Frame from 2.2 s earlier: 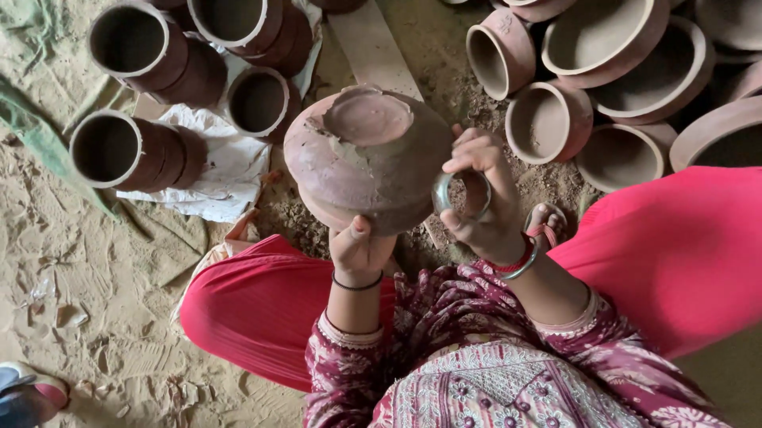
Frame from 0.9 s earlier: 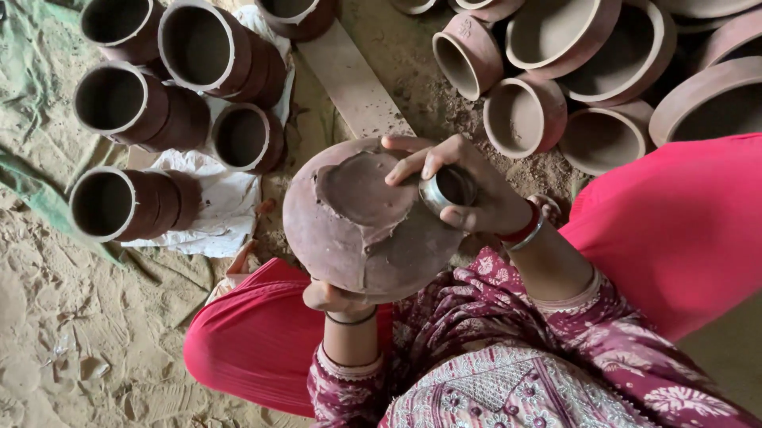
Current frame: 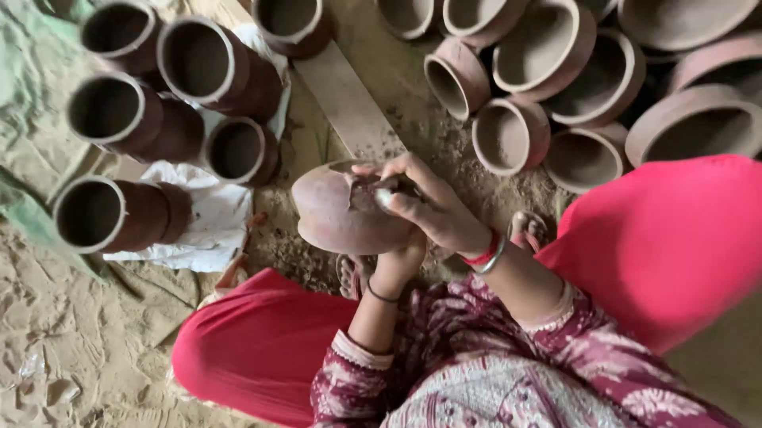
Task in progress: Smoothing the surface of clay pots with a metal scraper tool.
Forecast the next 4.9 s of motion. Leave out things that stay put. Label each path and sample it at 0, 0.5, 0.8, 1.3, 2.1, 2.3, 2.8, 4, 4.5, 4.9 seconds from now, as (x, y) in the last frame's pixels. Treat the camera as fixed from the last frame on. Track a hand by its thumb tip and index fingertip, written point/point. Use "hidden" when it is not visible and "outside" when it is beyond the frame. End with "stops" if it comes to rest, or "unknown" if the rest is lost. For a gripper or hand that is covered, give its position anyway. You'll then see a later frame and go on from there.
shallow round clay pot: (354, 208) (363, 205) (367, 215) (370, 199) (369, 226) (365, 224) (363, 221) (375, 216) (382, 214) (317, 196)
metal ring scraper: (394, 193) (423, 174) (413, 195) (421, 149) (449, 142) (464, 129) (415, 180) (387, 208) (404, 152) (400, 189)
left hand: (436, 215)/(426, 183) (362, 254)/(329, 172) (422, 248)/(417, 212) (353, 266)/(352, 189) (319, 272)/(353, 184) (309, 283)/(346, 184) (324, 287)/(335, 173) (382, 279)/(379, 195) (382, 285)/(380, 205) (334, 259)/(314, 192)
right hand: (391, 202)/(383, 189) (410, 185)/(407, 165) (400, 210)/(400, 189) (423, 149)/(412, 127) (440, 165)/(435, 120) (445, 145)/(453, 115) (444, 193)/(399, 154) (390, 247)/(367, 181) (407, 158)/(388, 126) (398, 215)/(389, 175)

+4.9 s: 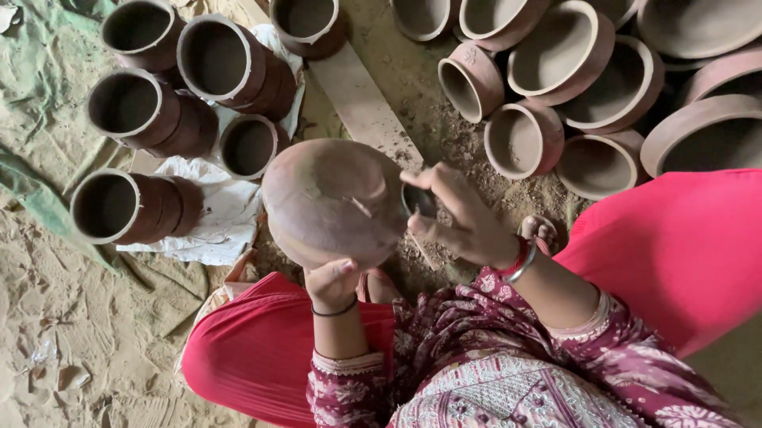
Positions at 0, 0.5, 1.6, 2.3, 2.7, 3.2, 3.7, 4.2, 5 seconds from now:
shallow round clay pot: (333, 203) (372, 233) (372, 218) (385, 225) (377, 208) (378, 226) (357, 212) (355, 216) (350, 211)
metal ring scraper: (418, 201) (434, 184) (419, 196) (439, 197) (456, 169) (435, 193) (456, 158) (407, 231) (402, 224)
left hand: (347, 268)/(329, 199) (342, 278)/(346, 210) (425, 245)/(417, 212) (432, 271)/(416, 224) (414, 261)/(410, 231) (440, 272)/(452, 249) (382, 259)/(357, 201) (385, 262)/(366, 206) (377, 263)/(360, 191)
right hand: (416, 227)/(406, 186) (440, 205)/(412, 166) (425, 205)/(403, 188) (432, 212)/(428, 185) (446, 183)/(437, 164) (425, 211)/(421, 186) (442, 176)/(447, 144) (386, 239)/(392, 198) (399, 242)/(374, 209)

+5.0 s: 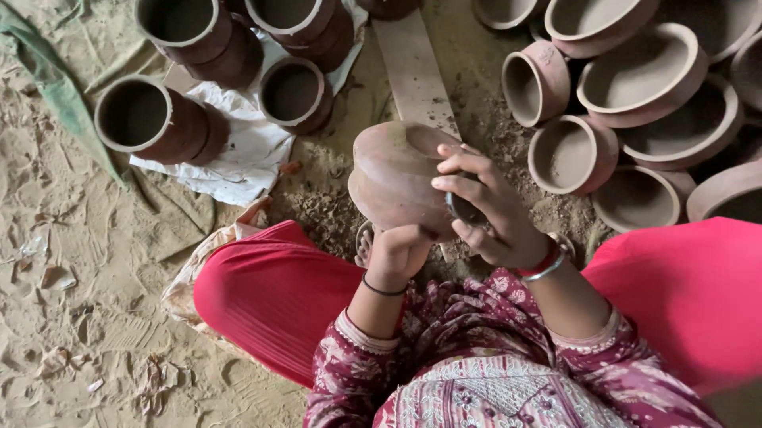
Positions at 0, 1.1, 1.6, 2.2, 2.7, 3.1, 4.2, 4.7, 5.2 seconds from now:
shallow round clay pot: (407, 178) (467, 199) (431, 170) (431, 162) (397, 131) (361, 131) (410, 138) (491, 181) (482, 191)
metal ring scraper: (464, 203) hidden (483, 191) (483, 152) (483, 117) (459, 177) (441, 208) (457, 202) (476, 195)
left hand: (419, 238)/(415, 162) (452, 272)/(492, 252) (390, 165)/(412, 158) (365, 171)/(388, 152) (345, 160)/(372, 133) (326, 160)/(344, 135) (357, 155)/(390, 150) (470, 204)/(476, 225) (430, 190)/(462, 185)
right hand: (456, 221)/(438, 181) (481, 137)/(456, 133) (472, 211)/(455, 179) (492, 148)/(469, 143) (471, 137)/(471, 84) (445, 207)/(466, 148) (425, 220)/(443, 176) (518, 116)/(489, 113) (465, 220)/(464, 164)

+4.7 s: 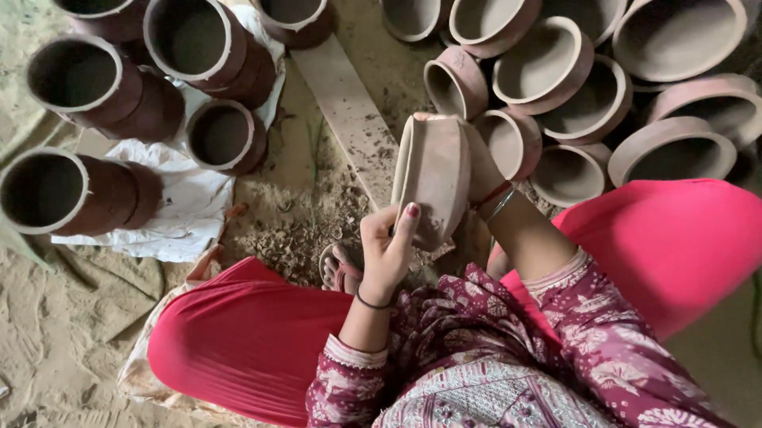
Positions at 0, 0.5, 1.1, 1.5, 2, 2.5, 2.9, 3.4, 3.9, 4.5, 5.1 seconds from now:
shallow round clay pot: (431, 181) (423, 192) (419, 196) (413, 189) (419, 193) (440, 208) (381, 189) (370, 178) (365, 192) (393, 192) (439, 206)
metal ring scraper: (400, 207) (415, 198) (455, 207) (442, 194) (474, 193) (470, 129) (414, 209) (403, 209) (429, 220) (438, 221) (418, 144)
left hand: (413, 207)/(424, 225) (376, 198)/(407, 188) (394, 196)/(412, 201) (394, 195)/(407, 207) (393, 197)/(409, 206) (457, 225)/(461, 222) (376, 190)/(396, 208) (349, 192)/(373, 209) (338, 196)/(364, 212) (390, 220)/(406, 238) (459, 241)/(448, 246)
right hand: (445, 115)/(419, 116) (410, 223)/(397, 170) (456, 233)/(430, 193) (451, 228)/(417, 190) (465, 214)/(444, 192) (480, 128)/(454, 109) (396, 220)/(407, 182) (390, 222)/(395, 179) (415, 237)/(438, 198) (416, 226)/(437, 186) (433, 136)/(414, 144)

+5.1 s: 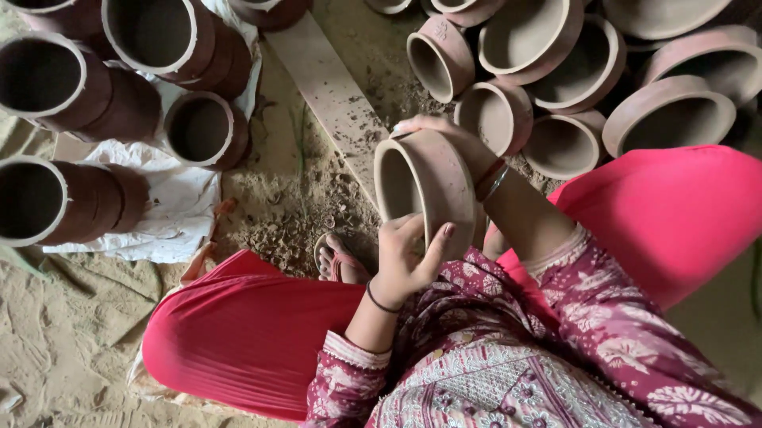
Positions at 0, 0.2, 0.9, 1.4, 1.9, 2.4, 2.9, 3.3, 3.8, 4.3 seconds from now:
shallow round clay pot: (426, 194) (414, 195) (375, 192) (374, 189) (380, 187) (426, 194) (421, 180) (395, 182) (423, 180) (439, 183)
metal ring scraper: (401, 132) (405, 113) (430, 244) (427, 236) (428, 230) (448, 166) (468, 104) (443, 221) (474, 125) (471, 114)
left hand: (449, 229)/(438, 235) (425, 205)/(434, 203) (324, 230)/(384, 183) (312, 222)/(373, 179) (324, 221)/(379, 176) (447, 217)/(443, 202) (432, 199)/(431, 202) (355, 192)/(388, 165) (451, 211)/(437, 189) (458, 220)/(452, 200)
right hand: (416, 123)/(397, 132) (406, 115)/(395, 111) (407, 247)/(421, 218) (399, 246)/(415, 215) (402, 242)/(421, 209) (429, 110)/(419, 119) (484, 99)/(459, 93) (430, 236)/(428, 203) (442, 165)/(445, 134) (470, 116)/(449, 106)

